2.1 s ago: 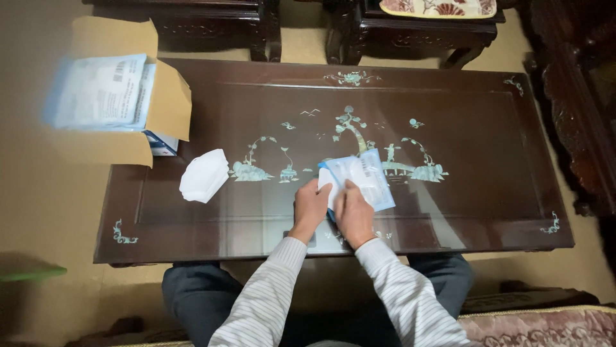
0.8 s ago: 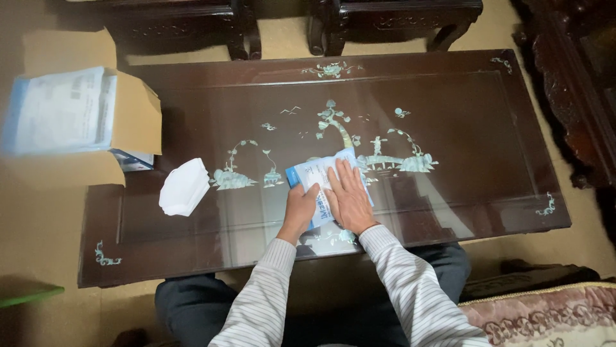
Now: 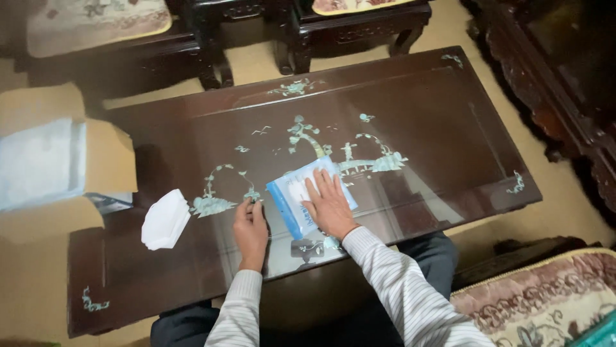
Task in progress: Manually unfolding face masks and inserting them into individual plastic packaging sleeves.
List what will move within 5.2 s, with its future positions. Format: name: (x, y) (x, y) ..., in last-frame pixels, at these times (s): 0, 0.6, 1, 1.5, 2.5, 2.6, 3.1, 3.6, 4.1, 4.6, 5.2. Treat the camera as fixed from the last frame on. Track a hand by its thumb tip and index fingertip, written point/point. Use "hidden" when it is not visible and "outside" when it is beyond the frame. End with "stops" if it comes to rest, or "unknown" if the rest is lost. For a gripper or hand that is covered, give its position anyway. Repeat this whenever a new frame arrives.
blue and clear plastic mask sleeve: (311, 197) (387, 167) stops
white folded face mask: (165, 219) (165, 219) (164, 218) (165, 217) (276, 189) (277, 188) (275, 183) (273, 182) (281, 205) (269, 199) (275, 201)
left hand: (256, 203)/(249, 199) (258, 206)/(257, 200) (166, 225)/(143, 223) (159, 232)/(139, 226) (262, 194)/(263, 192) (263, 194)/(265, 193) (273, 196)/(271, 197) (271, 197)/(274, 198) (267, 201)/(269, 196) (269, 193)/(264, 191) (271, 196)/(269, 193)
right hand: (304, 201)/(307, 178) (380, 170)/(382, 152) (374, 171)/(379, 156) (372, 171)/(377, 155) (366, 169)/(381, 150) (341, 172)/(344, 160) (282, 192)/(282, 192) (279, 194)/(279, 195) (290, 192)/(286, 188) (309, 179)/(313, 173) (359, 176)/(366, 172)

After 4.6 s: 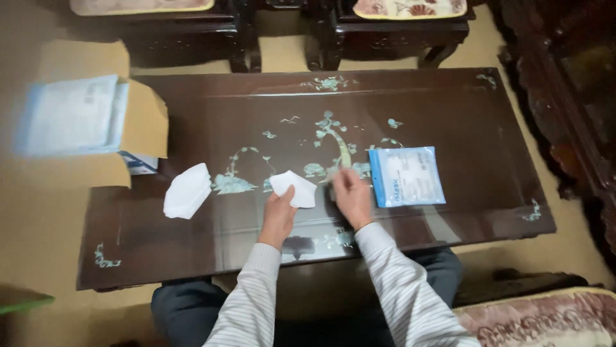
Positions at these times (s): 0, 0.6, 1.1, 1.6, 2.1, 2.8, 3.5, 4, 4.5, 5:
blue and clear plastic mask sleeve: (407, 176) (408, 177) (366, 185) (330, 193) (329, 193) (330, 194) (331, 193) (358, 186) (413, 180) (410, 180)
white folded face mask: (294, 189) (299, 192) (317, 201) (308, 196) hidden hidden hidden hidden hidden hidden
left hand: (296, 182)/(290, 180) (299, 186)/(295, 183) (319, 194)/(313, 192) (294, 185)/(300, 189) (329, 187)/(318, 186) (328, 188)/(310, 190) (319, 194)/(313, 196) (283, 189)/(278, 186) (282, 190)/(282, 188) (185, 200)/(164, 192)
right hand: (336, 176)/(340, 171) (383, 181)/(391, 178) (357, 191)/(359, 192) (324, 196)/(330, 183) (332, 194)/(339, 171) (329, 197)/(331, 175) (324, 198)/(327, 177) (349, 191)/(356, 171) (404, 179)/(413, 163) (402, 179)/(410, 168)

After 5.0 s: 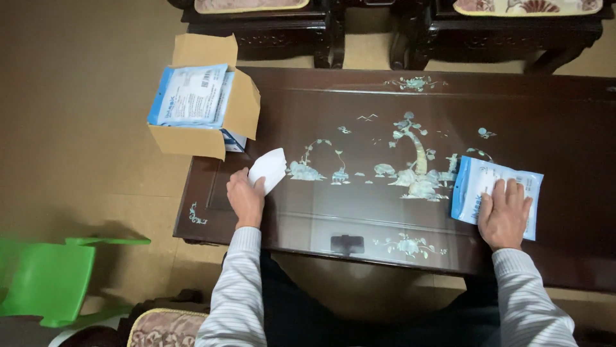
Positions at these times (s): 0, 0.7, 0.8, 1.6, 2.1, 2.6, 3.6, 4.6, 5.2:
blue and clear plastic mask sleeve: (496, 198) (496, 196) (496, 196) (496, 196) (496, 196) (496, 196) (497, 196) (422, 191) (392, 197)
white folded face mask: (267, 171) (273, 164) (307, 161) (373, 180) (368, 175) (370, 180) (367, 189) (382, 200) (376, 195)
left hand: (262, 179)/(247, 169) (267, 169)/(266, 167) (293, 170)/(290, 166) (361, 179)/(361, 180) (365, 183)/(365, 185) (367, 190)/(367, 187) (366, 182)/(360, 179) (379, 194)/(375, 194) (360, 169)/(370, 181)
right hand: (487, 196)/(498, 185) (486, 195)/(498, 182) (485, 196)/(498, 181) (420, 182)/(429, 170) (374, 186)/(374, 188) (378, 188)/(378, 189) (464, 184)/(477, 177) (408, 198)/(410, 199) (391, 195)/(405, 176)

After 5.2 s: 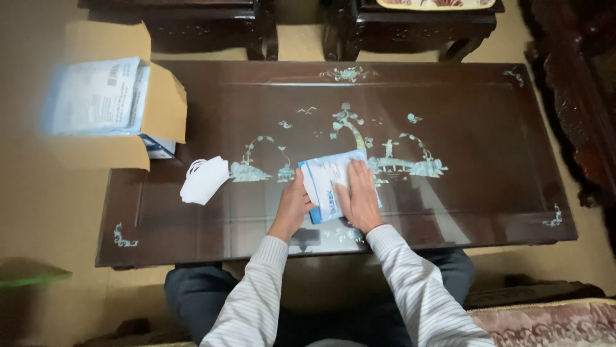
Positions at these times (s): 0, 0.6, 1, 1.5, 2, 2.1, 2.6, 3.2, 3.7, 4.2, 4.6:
blue and clear plastic mask sleeve: (338, 186) (339, 182) (340, 184) (341, 185) (344, 183) (358, 181) (414, 175) stops
white folded face mask: (204, 180) (204, 180) (204, 180) (204, 180) (204, 180) (204, 180) (204, 180) (206, 175) (239, 166) (317, 171) (319, 170)
left hand: (303, 162)/(315, 173) (326, 185)/(321, 184) (334, 177)/(323, 175) (339, 174)/(321, 179) (304, 180)/(297, 175) (302, 180)/(297, 175) (299, 182)/(292, 173) (200, 188)/(181, 176) (231, 178)/(229, 178) (304, 175)/(303, 171) (306, 171)/(306, 171)
right hand: (337, 184)/(348, 164) (335, 186)/(344, 163) (335, 189)/(341, 165) (334, 189)/(338, 166) (336, 188)/(342, 165) (352, 185)/(357, 164) (406, 176)/(414, 157) (405, 176)/(413, 158) (405, 177)/(413, 159) (402, 176)/(424, 156) (343, 171)/(346, 165)

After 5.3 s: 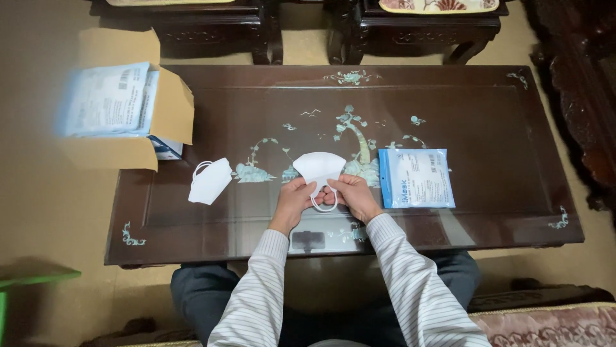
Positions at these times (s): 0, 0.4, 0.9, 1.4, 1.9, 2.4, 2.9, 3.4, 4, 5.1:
blue and clear plastic mask sleeve: (416, 178) (416, 178) (416, 178) (416, 179) (411, 179) (364, 185) (347, 190) (347, 189) (346, 189) (387, 181)
white folded face mask: (319, 169) (322, 191) (314, 182) (321, 186) (325, 189) (333, 191) (332, 188) hidden hidden hidden
left hand: (317, 182)/(316, 182) (317, 190)/(318, 184) (314, 176)/(310, 174) (317, 179)/(315, 177) (320, 182)/(320, 181) (327, 189)/(325, 187) (323, 175)/(325, 180) (350, 187)/(340, 185) (348, 184)/(336, 184) unknown
right hand: (325, 181)/(325, 183) (335, 179)/(328, 178) (338, 178)/(341, 172) (386, 184)/(405, 173) (398, 183)/(401, 181) (346, 197)/(349, 196) (355, 187)/(365, 166) (349, 193)/(356, 169) (348, 194)/(352, 171) (380, 184)/(391, 167)

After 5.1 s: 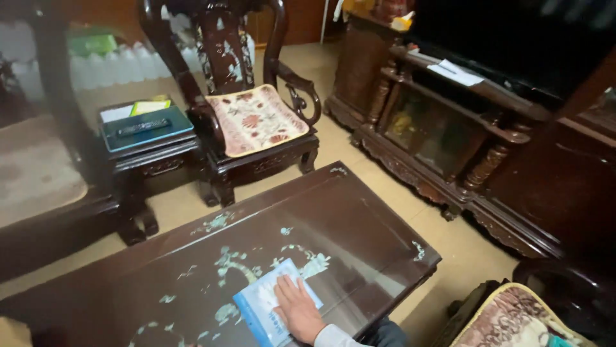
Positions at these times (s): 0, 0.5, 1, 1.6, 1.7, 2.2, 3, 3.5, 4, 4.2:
blue and clear plastic mask sleeve: (278, 302) (305, 285) (306, 291) (306, 285) stops
white folded face mask: hidden hidden hidden outside outside outside (219, 333) (212, 332) stops
right hand: (273, 309)/(275, 287) (302, 285)/(303, 267) (304, 293)/(304, 273) (300, 294)/(301, 277) (299, 294)/(301, 275) (298, 293)/(300, 275) (280, 302)/(284, 280) (224, 334)/(227, 338) (221, 341)/(222, 343) (223, 342)/(222, 342)

